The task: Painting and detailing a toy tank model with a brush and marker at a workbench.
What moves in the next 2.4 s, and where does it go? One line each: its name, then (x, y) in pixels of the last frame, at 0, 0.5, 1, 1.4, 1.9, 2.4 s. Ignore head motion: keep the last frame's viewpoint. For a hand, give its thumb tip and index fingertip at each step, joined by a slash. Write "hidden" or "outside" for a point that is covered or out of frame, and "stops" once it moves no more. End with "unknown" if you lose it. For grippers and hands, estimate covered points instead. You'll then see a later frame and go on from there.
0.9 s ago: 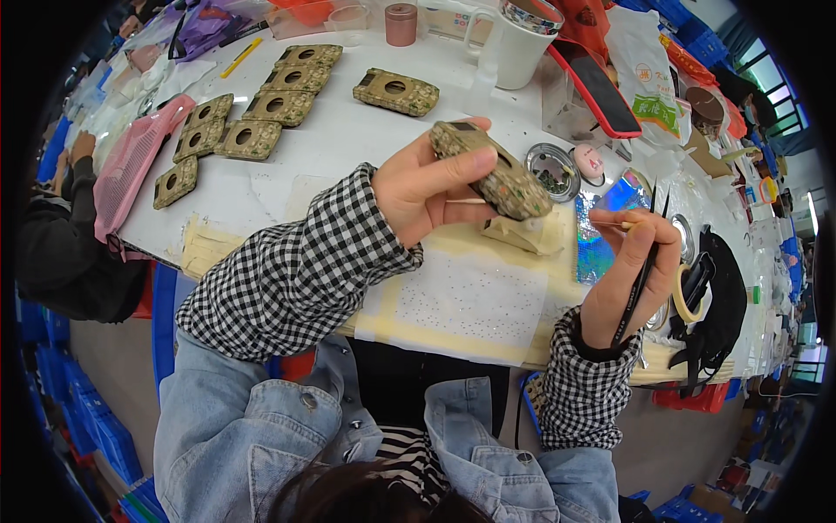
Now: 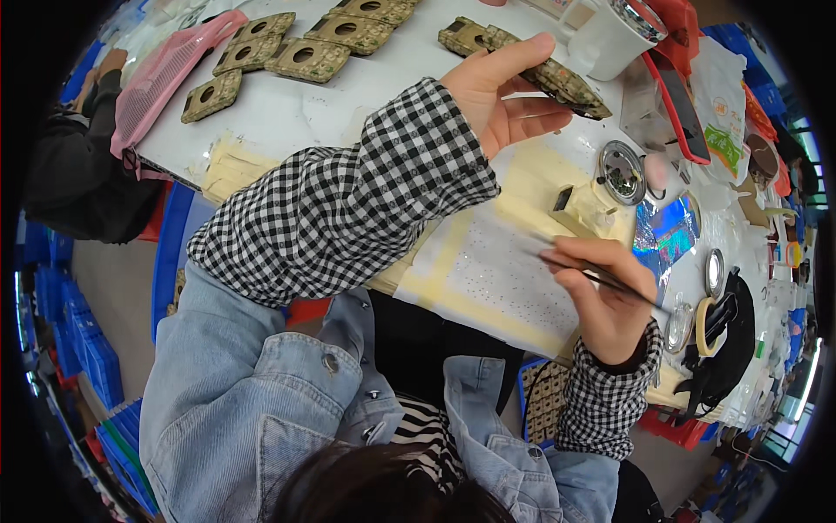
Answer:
black tweezers: (598, 275) (563, 257) (561, 257) (560, 257) (560, 257) (568, 254)
right hand: (551, 278)/(563, 243) (523, 254)/(514, 256) (520, 254)/(514, 256) (520, 255)/(511, 257) (520, 258)/(511, 257) (529, 251)/(516, 251)

